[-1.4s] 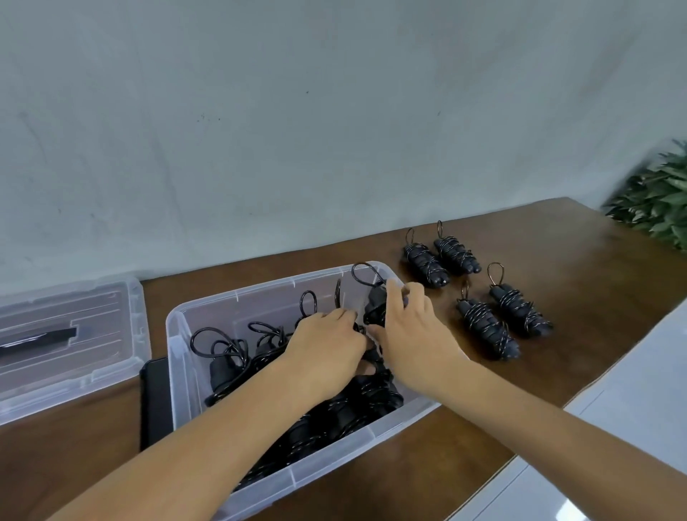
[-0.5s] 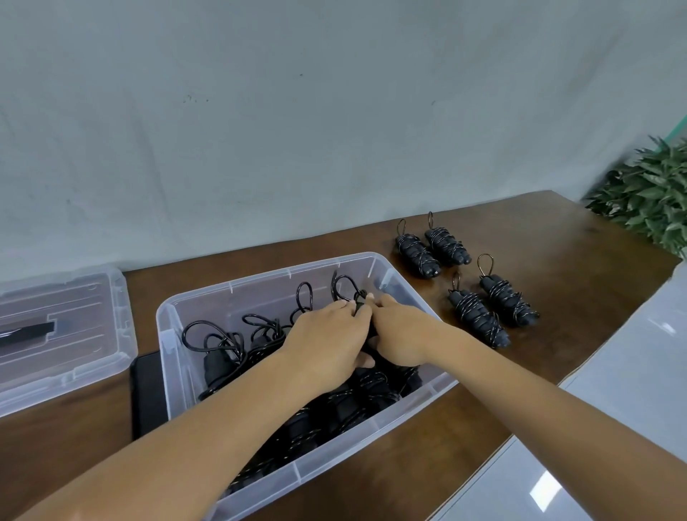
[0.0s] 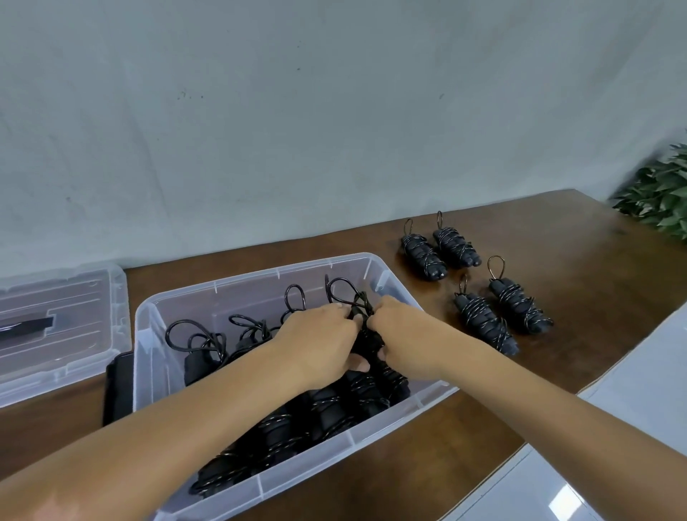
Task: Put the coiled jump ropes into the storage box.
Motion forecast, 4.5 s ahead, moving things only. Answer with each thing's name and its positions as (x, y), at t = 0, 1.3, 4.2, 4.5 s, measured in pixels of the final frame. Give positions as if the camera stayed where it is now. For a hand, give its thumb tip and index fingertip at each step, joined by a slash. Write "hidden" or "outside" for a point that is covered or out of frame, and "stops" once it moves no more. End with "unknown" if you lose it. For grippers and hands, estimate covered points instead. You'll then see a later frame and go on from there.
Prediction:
coiled black jump rope: (381, 363) (413, 392) stops
coiled black jump rope: (485, 323) (488, 325) (261, 356) (253, 343)
coiled black jump rope: (521, 305) (539, 298) (412, 277) (410, 284)
left hand: (364, 364)/(353, 331) (490, 304)/(457, 313) (218, 345)/(266, 305) (282, 309)/(223, 313)
right hand: (384, 345)/(376, 339) (522, 295)/(524, 284) (422, 227)/(369, 255) (416, 231)/(366, 252)

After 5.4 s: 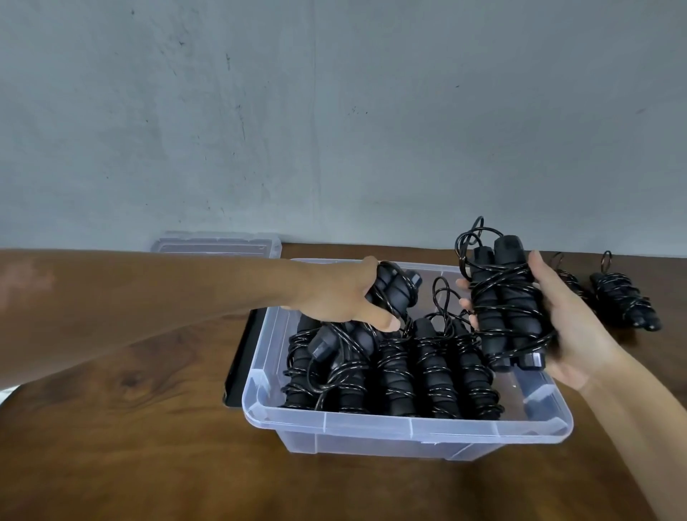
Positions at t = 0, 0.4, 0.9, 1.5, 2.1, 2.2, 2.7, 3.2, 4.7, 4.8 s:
coiled black jump rope: (367, 314) (374, 314) (355, 349) (361, 367) (359, 363) stops
coiled black jump rope: (507, 303) (506, 303) (501, 305) (492, 311) (495, 333) (499, 343) (472, 363) (481, 375) (464, 402) (466, 405)
left hand: (396, 328)/(373, 295) (402, 332)/(376, 294) (376, 372)/(360, 321) (364, 392)/(384, 324) (394, 376)/(386, 317) (393, 374)/(384, 319) (391, 372)/(385, 312) (396, 393)/(396, 311) (401, 358)/(391, 323) (407, 368)/(390, 326)
right hand: (529, 253)/(467, 270) (527, 253)/(470, 267) (514, 259)/(464, 275) (498, 268)/(459, 285) (451, 305)/(445, 296) (449, 329)/(435, 300) (465, 389)/(436, 357) (434, 356)/(431, 351) (411, 383)/(431, 376) (411, 383)/(438, 380)

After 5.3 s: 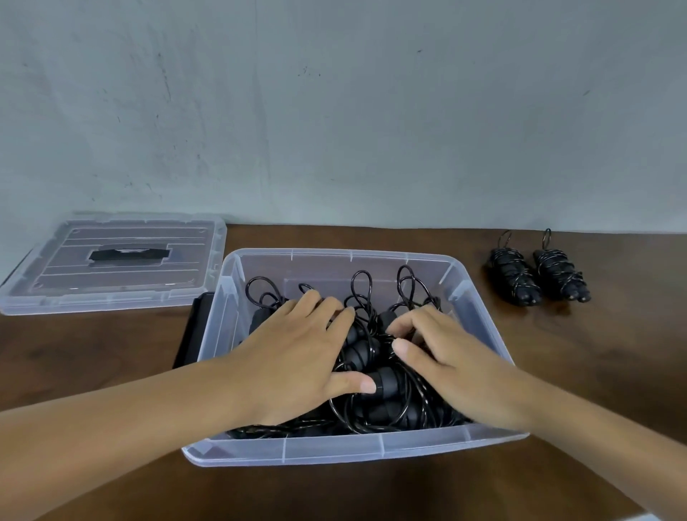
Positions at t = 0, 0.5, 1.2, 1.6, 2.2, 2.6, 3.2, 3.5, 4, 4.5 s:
coiled black jump rope: (322, 367) (325, 365) (308, 359) stops
coiled black jump rope: (514, 276) (514, 276) (514, 276) (514, 276) (502, 282) (508, 265) (430, 225) (342, 254) (292, 298) (292, 302)
coiled black jump rope: (561, 275) (561, 275) (561, 275) (561, 275) (555, 273) (584, 268) (633, 256) (588, 253) (518, 281) (451, 295)
left hand: (375, 383)/(355, 307) (379, 371)/(352, 315) (494, 263)/(456, 270) (533, 256)/(515, 262) (531, 277)/(492, 251) (544, 271)/(514, 232) (488, 215)/(455, 177) (393, 270)/(386, 225) (344, 305)/(330, 257) (342, 292)/(332, 249)
right hand: (395, 343)/(388, 341) (435, 305)/(415, 312) (560, 278)/(544, 283) (592, 278)/(587, 273) (544, 274)/(563, 255) (573, 263)/(569, 244) (678, 250)/(566, 245) (626, 236)/(517, 232) (504, 255)/(457, 259) (426, 264)/(399, 258)

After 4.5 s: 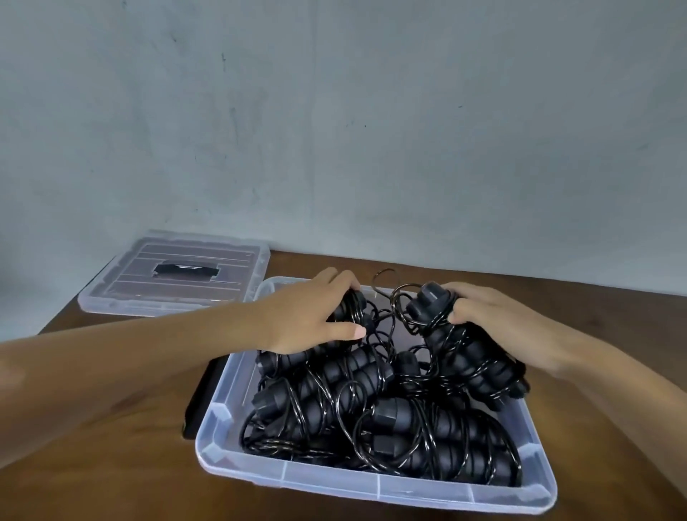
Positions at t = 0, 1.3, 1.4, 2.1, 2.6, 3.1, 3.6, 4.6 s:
coiled black jump rope: (317, 331) (322, 332) (322, 332) (322, 338) (323, 339) (326, 339) (326, 348) (325, 344)
coiled black jump rope: (468, 346) (457, 349) (453, 350) (455, 358) (459, 370) (443, 366) (438, 370) (431, 362)
left hand: (363, 328)/(359, 285) (366, 334)/(370, 271) (366, 334)/(377, 276) (372, 331)/(392, 294) (377, 344)/(393, 286) (388, 323)/(400, 281) (392, 340)/(390, 271) (363, 389)/(366, 294)
right hand: (446, 311)/(420, 302) (420, 340)/(384, 293) (413, 347)/(378, 299) (425, 311)/(411, 302) (433, 310)/(412, 312) (425, 308)/(407, 306) (399, 331)/(394, 302) (375, 422)/(404, 300)

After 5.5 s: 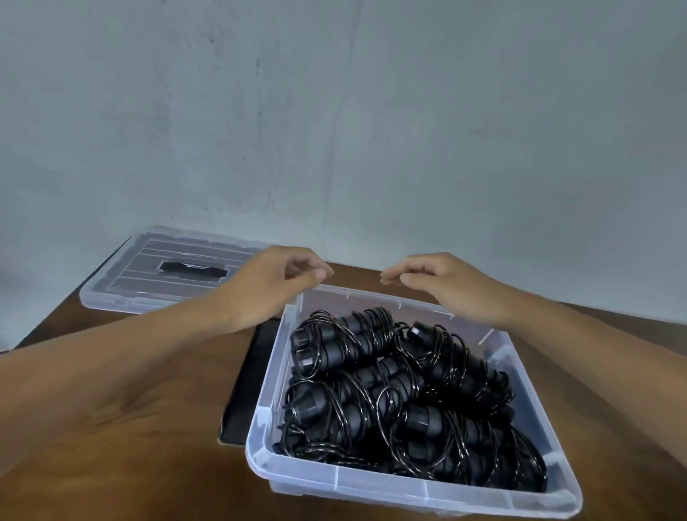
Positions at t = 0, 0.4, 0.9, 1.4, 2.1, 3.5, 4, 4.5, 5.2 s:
clear plastic lid with black handle: (191, 271) (191, 271) (194, 270) (192, 260) (246, 229) (429, 390) (424, 380) (401, 356) (404, 361)
left hand: (324, 273)/(334, 278) (207, 270)/(211, 273) (128, 281)/(99, 270) (122, 270)/(103, 259) (177, 244)/(157, 240) (333, 422)/(290, 368) (325, 376)/(263, 323) (311, 314)/(248, 321) (296, 323)/(247, 337)
right hand: (402, 276)/(380, 278) (307, 274)/(295, 273) (261, 296)/(263, 276) (261, 278)/(265, 268) (321, 224)/(339, 220) (602, 507)/(580, 458) (587, 415)/(602, 372) (542, 345)/(533, 361) (527, 368)/(535, 362)

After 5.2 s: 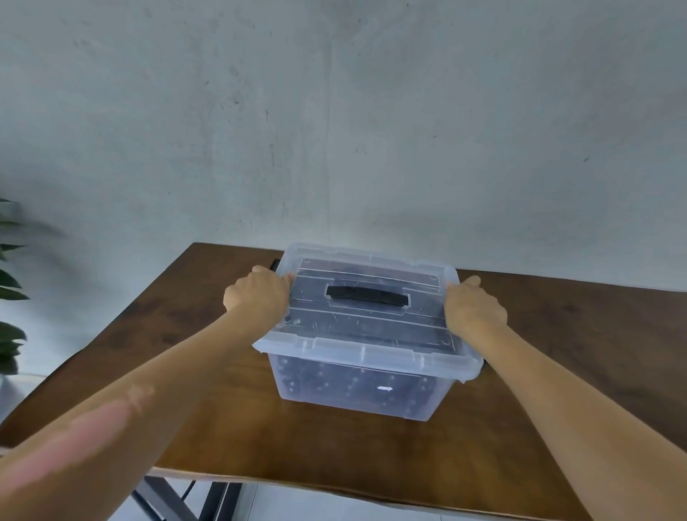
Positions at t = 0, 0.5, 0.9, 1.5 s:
left hand: (287, 272)/(258, 285) (282, 269)/(265, 307) (278, 279)/(267, 297) (269, 284)/(271, 299)

